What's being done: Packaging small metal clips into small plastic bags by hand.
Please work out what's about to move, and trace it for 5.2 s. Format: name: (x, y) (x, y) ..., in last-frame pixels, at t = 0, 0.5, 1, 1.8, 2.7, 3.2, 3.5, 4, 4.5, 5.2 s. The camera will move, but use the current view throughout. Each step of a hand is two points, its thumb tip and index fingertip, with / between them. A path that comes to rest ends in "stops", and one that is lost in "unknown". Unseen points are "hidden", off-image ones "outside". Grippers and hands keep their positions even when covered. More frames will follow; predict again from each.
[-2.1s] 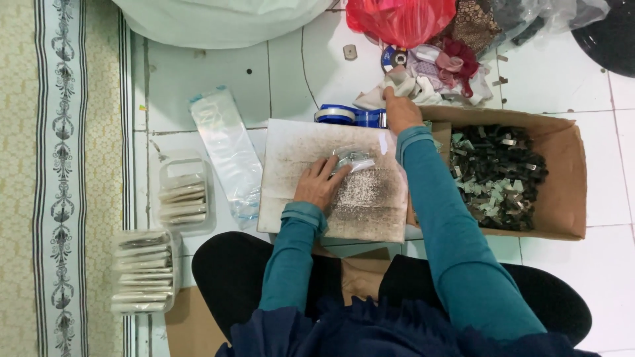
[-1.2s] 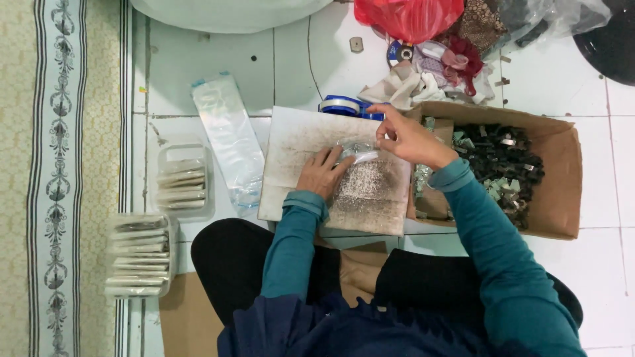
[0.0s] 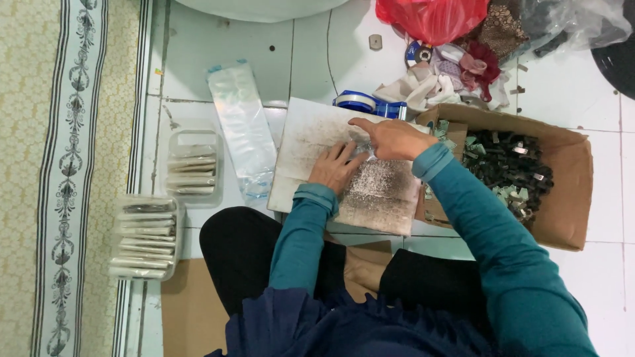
small clear plastic packet of metal clips: (363, 147) (365, 146) (370, 150) (359, 163) (204, 151) (202, 138) (198, 140) (205, 153) (218, 151) (209, 169)
left hand: (357, 159)/(367, 151) (357, 159)/(367, 151) (357, 159)/(364, 152) (355, 153)/(354, 145) (207, 137)/(209, 134) (204, 147)/(207, 132) (195, 160)/(186, 133) (202, 157)/(193, 124) (211, 155)/(218, 138) (299, 144)/(312, 123)
right hand: (382, 149)/(354, 120) (383, 142)/(358, 111) (381, 144)/(373, 109) (367, 165)/(364, 151) (229, 146)/(225, 139) (234, 149)/(226, 135) (231, 147)/(230, 145) (227, 156)/(226, 153) (237, 154)/(239, 152) (322, 154)/(321, 138)

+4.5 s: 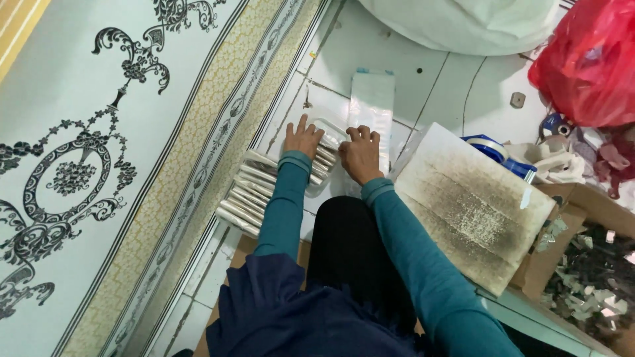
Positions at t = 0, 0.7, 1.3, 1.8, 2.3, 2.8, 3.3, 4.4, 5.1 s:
small clear plastic packet of metal clips: (330, 142) (325, 154) stops
left hand: (310, 142)/(321, 130) (401, 162)/(421, 148) (489, 243)/(505, 234) (480, 236)/(469, 214) (459, 244)/(463, 231) (492, 238)/(507, 229) (516, 228)/(519, 216) (518, 232)/(506, 214) (525, 227)/(518, 216)
right hand: (341, 150)/(343, 149) (428, 177)/(431, 163) (557, 255)/(558, 244) (520, 249)/(520, 232) (507, 252)/(499, 235) (505, 248)/(502, 235) (523, 254)/(517, 243) (483, 244)/(485, 233) (514, 251)/(516, 241)

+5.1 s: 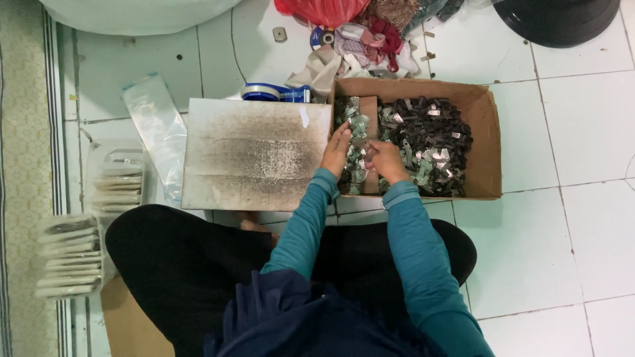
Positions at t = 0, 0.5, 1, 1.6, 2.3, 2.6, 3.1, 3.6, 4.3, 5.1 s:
left hand: (347, 129)/(346, 122) (349, 130)/(357, 130) (345, 128)/(359, 129) (346, 129)/(357, 127) (349, 128)/(360, 129) (351, 127)/(361, 128) (350, 128)/(359, 127) (350, 129)/(361, 128) (349, 128)/(358, 128) (346, 126)/(355, 125)
right hand: (368, 153)/(367, 143) (364, 145)/(366, 139) (423, 124)/(455, 99) (364, 162)/(367, 161) (371, 145)/(370, 139) (368, 163)/(366, 158) (384, 141)/(385, 137) (372, 162)/(370, 153) (372, 134)/(372, 126) (384, 140)/(384, 137)

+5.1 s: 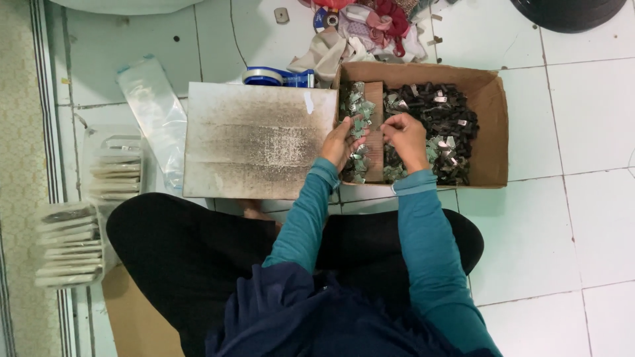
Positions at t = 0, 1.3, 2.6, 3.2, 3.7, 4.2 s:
handful of small metal clips: (357, 131) (270, 142) stops
left hand: (348, 112)/(356, 112) (306, 106)/(317, 98) (364, 122)/(361, 124) (353, 121)/(371, 120) (363, 143)/(364, 123) (361, 129)/(370, 123)
right hand: (385, 127)/(386, 125) (351, 109)/(347, 102) (378, 139)/(381, 127) (368, 146)/(366, 138) (385, 145)/(380, 143) (397, 126)/(393, 118)

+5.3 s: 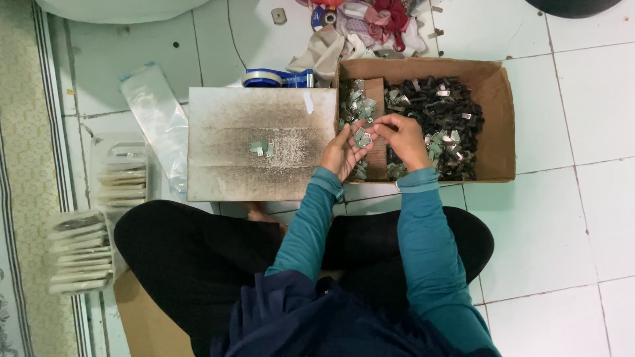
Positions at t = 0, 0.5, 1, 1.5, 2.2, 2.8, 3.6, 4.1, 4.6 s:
handful of small metal clips: (361, 138) (300, 148) (291, 148) (280, 148) stops
left hand: (345, 122)/(363, 119) (283, 138)/(296, 130) (285, 116)/(298, 106) (375, 130)/(369, 127) (354, 121)/(369, 122) (341, 120)/(363, 120) stops
right hand: (375, 128)/(373, 125) (312, 146)/(307, 128) (332, 119)/(324, 108) (376, 151)/(378, 144) (370, 139)/(370, 131) (365, 153)/(363, 150) (378, 146)/(375, 140) (384, 142)/(380, 140) (379, 134)/(379, 129)

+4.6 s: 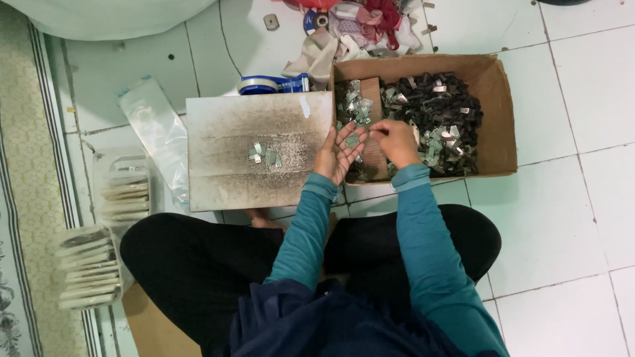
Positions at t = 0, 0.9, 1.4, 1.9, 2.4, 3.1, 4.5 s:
handful of small metal clips: (352, 141) (354, 140) (354, 139) (305, 154) (276, 158) stops
left hand: (330, 125)/(353, 122) (332, 125)/(354, 122) (332, 125)/(354, 122) (282, 141)/(294, 134) (276, 128)/(283, 115) (364, 121)/(357, 118) (337, 117)/(354, 113)
right hand: (373, 134)/(372, 129) (384, 130)/(383, 123) (362, 130)/(360, 123) (304, 148)/(296, 139) (329, 124)/(317, 114) (360, 134)/(367, 135) (363, 139)/(360, 140)

